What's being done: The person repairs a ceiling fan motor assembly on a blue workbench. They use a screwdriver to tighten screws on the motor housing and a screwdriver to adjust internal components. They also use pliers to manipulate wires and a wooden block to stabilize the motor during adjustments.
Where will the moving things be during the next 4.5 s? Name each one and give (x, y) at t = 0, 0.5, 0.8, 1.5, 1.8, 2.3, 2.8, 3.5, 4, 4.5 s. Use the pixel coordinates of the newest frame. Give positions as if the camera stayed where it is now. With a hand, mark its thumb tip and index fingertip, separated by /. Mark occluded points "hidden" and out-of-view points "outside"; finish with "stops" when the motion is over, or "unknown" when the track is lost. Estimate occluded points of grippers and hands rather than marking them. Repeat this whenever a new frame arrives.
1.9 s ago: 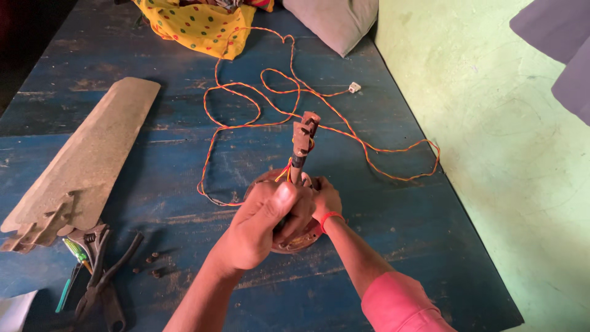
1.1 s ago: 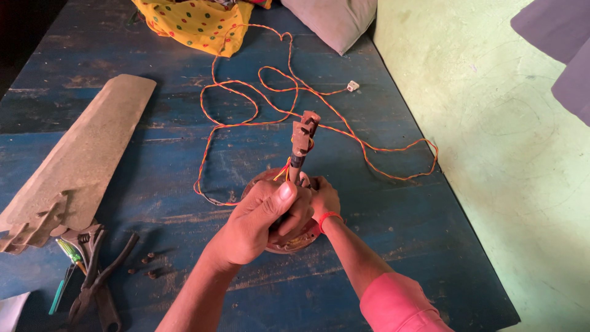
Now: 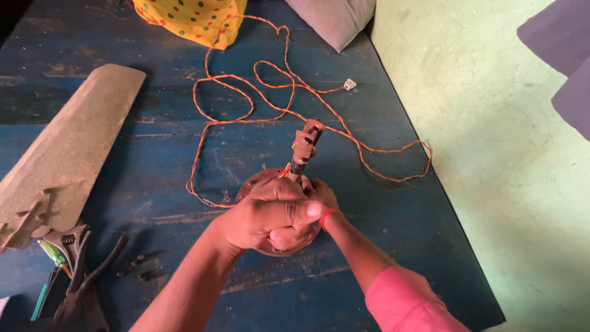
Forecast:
reddish-brown ceiling fan motor with downrod: (284, 192) (279, 191) (279, 195) (281, 185) (289, 203) (287, 190) (291, 185) (280, 185) stops
left hand: (314, 202)/(275, 235) (326, 195)/(298, 239) (326, 203)/(298, 239) (314, 187)/(300, 230) (373, 264)/(348, 286) (376, 220)/(326, 242) (353, 212)/(311, 232) (359, 195)/(315, 210) (355, 191)/(310, 206) (354, 188)/(308, 206)
right hand: (302, 179)/(306, 190) (296, 184)/(300, 181) (294, 187)/(297, 180) (301, 178)/(305, 181) (313, 184)/(312, 185) (312, 243)/(312, 184) (294, 228)/(294, 177) (301, 181)/(291, 191) (298, 179)/(291, 188) (298, 178)/(290, 188)

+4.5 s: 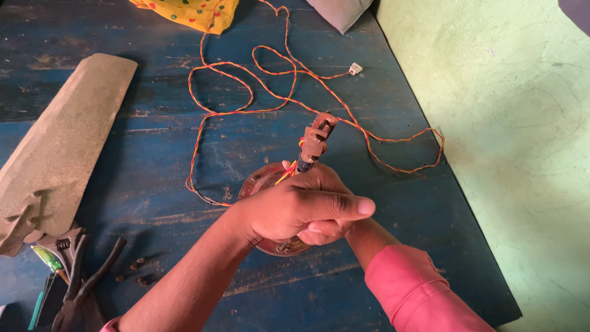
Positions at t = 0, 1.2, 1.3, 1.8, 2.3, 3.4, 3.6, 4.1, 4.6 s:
reddish-brown ceiling fan motor with downrod: (284, 186) (286, 183) (288, 186) (288, 190) (288, 189) (293, 202) (296, 193) (291, 200) (292, 204)
long screwdriver with black handle: hidden hidden hidden hidden hidden hidden (292, 226) (284, 264) (261, 282)
left hand: (365, 205)/(312, 225) (363, 279)/(290, 261) (363, 274)/(293, 259) (364, 275)/(296, 272) (351, 250)/(299, 270) (282, 206)/(291, 233) (310, 235)/(322, 242) (261, 309)/(241, 327) (202, 296)/outside
right hand: (300, 179)/(293, 188) (281, 167)/(293, 174) (282, 166)/(296, 173) (284, 166)/(301, 169) (288, 168)/(303, 171) (299, 178)/(300, 175) (297, 177)/(298, 172) (299, 177)/(300, 171) (300, 183)/(297, 173)

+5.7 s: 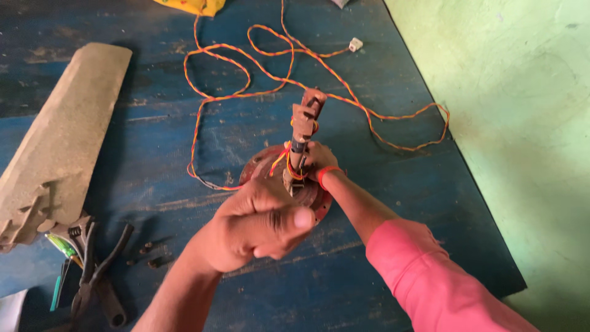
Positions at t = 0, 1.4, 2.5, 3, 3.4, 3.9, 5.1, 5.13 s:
reddish-brown ceiling fan motor with downrod: (290, 178) (285, 179) (275, 244) (284, 218) (284, 201) (289, 190) (287, 179) (287, 179)
long screwdriver with black handle: (298, 175) (292, 177) hidden outside outside stops
black-handled pliers: (90, 278) (90, 278) (90, 278) (90, 278) (90, 278) (102, 254) (246, 241) (247, 240)
left hand: (306, 215)/(262, 252) (311, 214)/(285, 253) (234, 242)/(232, 287) (159, 204)/(179, 214) (173, 221)/(165, 222) (120, 253)/(82, 229) (241, 227)/(223, 239) (242, 227)/(227, 239)
right hand: (296, 163)/(296, 154) (299, 163)/(299, 151) (336, 186)/(341, 182) (324, 200)/(331, 185) (320, 196)/(327, 177) (320, 196)/(326, 180) (304, 234)/(305, 232) (301, 236)/(302, 234)

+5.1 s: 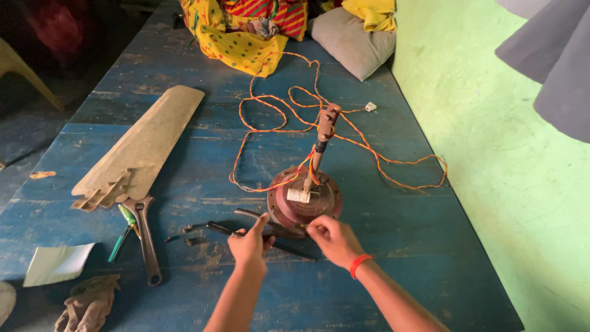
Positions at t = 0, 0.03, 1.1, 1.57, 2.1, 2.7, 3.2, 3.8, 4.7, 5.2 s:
black-handled pliers: (267, 228) (268, 227) (281, 245) (288, 246) (294, 245) (293, 247) (291, 245) (282, 248) (281, 246) (284, 243)
left hand: (266, 214)/(250, 226) (267, 214)/(252, 226) (270, 253)/(269, 261) (284, 261)/(282, 278) (291, 259)/(294, 275) (292, 259)/(291, 261) (291, 248)/(283, 268) (284, 242)/(273, 245) (274, 203)/(266, 210) (273, 202)/(266, 208)
right hand: (312, 227)/(314, 228) (310, 227)/(310, 229) (296, 236)/(299, 248) (301, 252)/(300, 270) (304, 249)/(306, 267) (300, 252)/(286, 266) (299, 257)/(291, 268) (278, 258)/(266, 257) (275, 251)/(265, 258) (276, 253)/(270, 258)

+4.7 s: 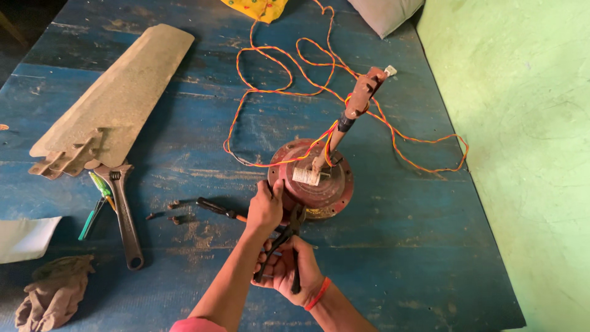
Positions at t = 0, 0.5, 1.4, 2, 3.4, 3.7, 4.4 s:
black-handled pliers: (289, 236) (292, 232) (296, 236) (291, 241) (295, 227) stops
left hand: (281, 181)/(270, 187) (280, 180)/(270, 184) (277, 177)/(268, 180) (288, 243)/(281, 241) (293, 228)/(295, 235) (293, 223)/(293, 232) (294, 223)/(292, 230)
right hand: (281, 240)/(271, 248) (282, 242)/(276, 248) (293, 248)/(288, 258) (292, 253)/(279, 262) (301, 222)/(292, 236) (299, 219)/(302, 241) (302, 224)/(300, 244)

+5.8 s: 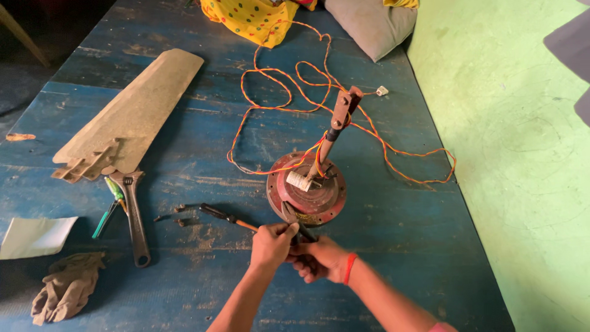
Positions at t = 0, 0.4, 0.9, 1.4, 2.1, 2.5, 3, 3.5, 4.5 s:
long screwdriver with black handle: (246, 225) (246, 225) (246, 225) (246, 225) (246, 225) (256, 230) (263, 235) (285, 235) (263, 179)
black-handled pliers: (298, 230) (305, 227) (299, 238) (278, 247) (217, 248) (214, 244) (217, 233) stops
left hand: (295, 225)/(294, 233) (303, 222)/(307, 235) (295, 231)/(294, 244) (275, 241)/(279, 254) (217, 242)/(217, 253) (218, 241)/(208, 242) (251, 248)/(248, 216) (257, 237)/(257, 231) (236, 187)/(234, 176)
right hand: (291, 250)/(292, 260) (306, 246)/(311, 253) (286, 252)/(289, 265) (279, 256)/(270, 266) (300, 252)/(306, 241) (303, 249)/(309, 247) (313, 249)/(308, 247) (344, 213)/(342, 219) (325, 217)/(315, 221)

